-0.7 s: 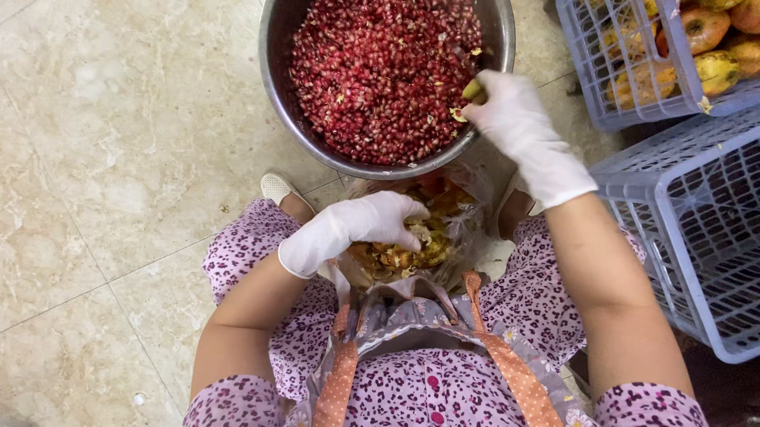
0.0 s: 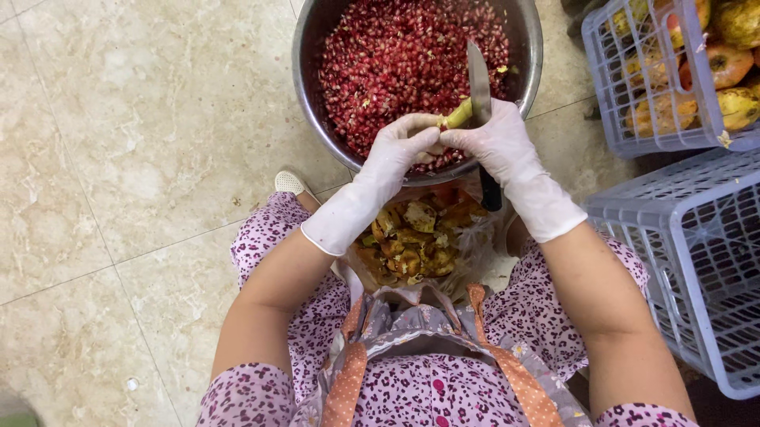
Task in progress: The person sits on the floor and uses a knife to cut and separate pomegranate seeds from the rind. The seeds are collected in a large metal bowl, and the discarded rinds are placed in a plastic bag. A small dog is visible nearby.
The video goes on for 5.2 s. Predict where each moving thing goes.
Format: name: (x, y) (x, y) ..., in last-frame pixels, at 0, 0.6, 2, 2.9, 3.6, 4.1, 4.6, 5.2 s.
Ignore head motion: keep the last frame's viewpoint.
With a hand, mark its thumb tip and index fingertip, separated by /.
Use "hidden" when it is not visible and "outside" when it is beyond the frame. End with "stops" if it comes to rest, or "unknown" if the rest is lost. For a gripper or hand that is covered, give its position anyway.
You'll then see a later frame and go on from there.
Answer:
black-handled knife: (482, 119) (477, 128) (521, 95) (488, 90) (443, 221) (508, 84) (531, 51) (536, 56)
yellow pomegranate rind piece: (457, 115) (453, 118) (498, 90) (477, 92) (434, 224) (503, 81) (516, 46) (520, 47)
left hand: (435, 131)/(441, 123) (439, 135)/(437, 137) (387, 121)/(393, 109) (417, 126)/(421, 128) (417, 255)/(415, 251) (438, 193)/(438, 191) (405, 123)/(408, 102) (400, 128)/(409, 100)
right hand: (442, 136)/(449, 119) (442, 136)/(442, 128) (495, 102)/(489, 94) (473, 106)/(475, 102) (434, 248)/(430, 231) (509, 91)/(511, 84) (513, 61)/(515, 59) (513, 67)/(511, 57)

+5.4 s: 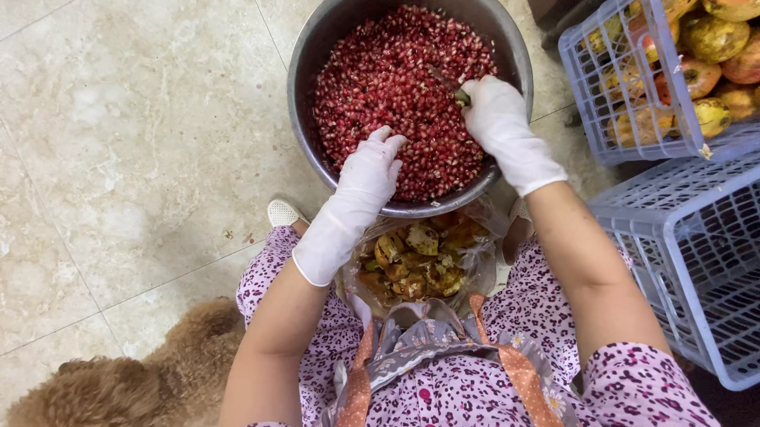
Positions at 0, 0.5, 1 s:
black-handled knife: (470, 102) (455, 139) (471, 188)
yellow pomegranate rind piece: (462, 95) (440, 135) (454, 189)
left hand: (396, 164)/(402, 137) (426, 154)/(422, 143) (390, 142)/(397, 122)
right hand: (468, 106)/(465, 95) (426, 153)/(432, 151) (446, 211)/(450, 207)

